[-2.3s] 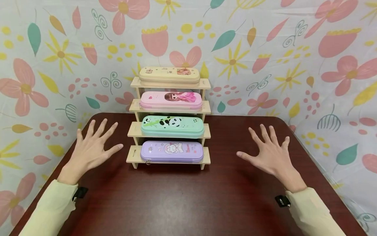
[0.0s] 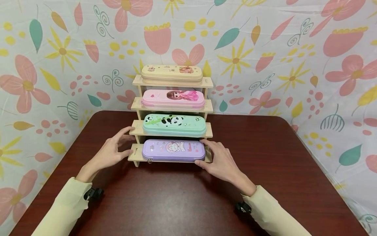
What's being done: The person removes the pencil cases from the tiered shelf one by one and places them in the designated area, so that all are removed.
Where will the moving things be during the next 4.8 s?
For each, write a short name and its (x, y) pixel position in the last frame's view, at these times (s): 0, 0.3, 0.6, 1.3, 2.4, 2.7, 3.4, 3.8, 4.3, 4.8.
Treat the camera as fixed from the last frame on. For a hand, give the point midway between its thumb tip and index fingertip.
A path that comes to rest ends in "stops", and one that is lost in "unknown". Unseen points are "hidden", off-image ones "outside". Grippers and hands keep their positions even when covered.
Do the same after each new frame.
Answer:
purple pencil case: (174, 149) (174, 150) (174, 150) (175, 151) (199, 152) (214, 149) (257, 137) (255, 133) (249, 131) (246, 129)
right hand: (203, 151) (203, 154) (201, 153) (201, 154) (226, 153) (242, 150) (285, 141) (281, 134) (273, 131) (270, 129)

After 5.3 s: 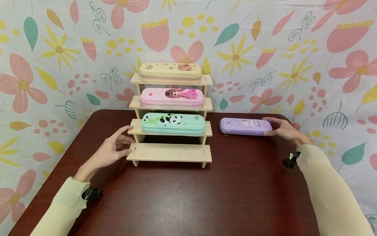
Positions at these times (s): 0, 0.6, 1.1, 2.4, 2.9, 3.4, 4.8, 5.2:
right hand: (270, 126) (266, 126) (266, 124) (241, 137) (215, 132) (204, 125) (204, 129) (202, 129)

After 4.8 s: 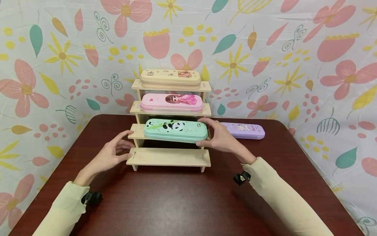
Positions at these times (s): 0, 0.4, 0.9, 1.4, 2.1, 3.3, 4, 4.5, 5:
green panda pencil case: (176, 130) (175, 130) (181, 132) (198, 133) (237, 137) (249, 146) (247, 143) stops
right hand: (203, 133) (201, 133) (206, 135) (225, 136) (264, 140) (273, 147) (269, 144) (268, 140) (264, 138)

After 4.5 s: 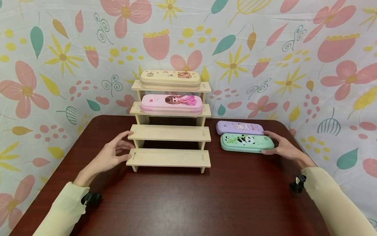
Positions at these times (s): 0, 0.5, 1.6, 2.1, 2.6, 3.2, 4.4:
green panda pencil case: (247, 142) (247, 141) (248, 138) (251, 139) (248, 139) (248, 139) (235, 141)
right hand: (269, 141) (265, 139) (262, 135) (272, 139) (270, 139) (271, 138) (233, 118)

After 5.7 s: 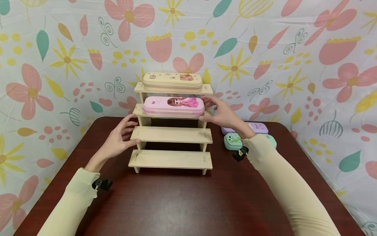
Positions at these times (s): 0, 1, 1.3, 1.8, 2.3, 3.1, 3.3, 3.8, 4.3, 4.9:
pink princess pencil case: (174, 105) (174, 106) (174, 106) (175, 106) (176, 107) (189, 111) (195, 111) (216, 116) (243, 124) (264, 139)
right hand: (207, 108) (202, 108) (200, 107) (201, 107) (201, 107) (214, 111) (221, 113) (243, 118) (270, 129) (290, 144)

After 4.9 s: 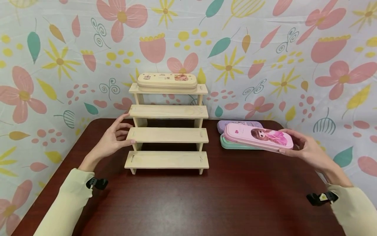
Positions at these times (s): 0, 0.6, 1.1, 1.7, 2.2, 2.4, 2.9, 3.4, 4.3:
pink princess pencil case: (259, 138) (259, 155) (255, 156) stops
right hand: (284, 141) (284, 157) (280, 156) (278, 155) (277, 155) (277, 155) (282, 151) (263, 127) (212, 88)

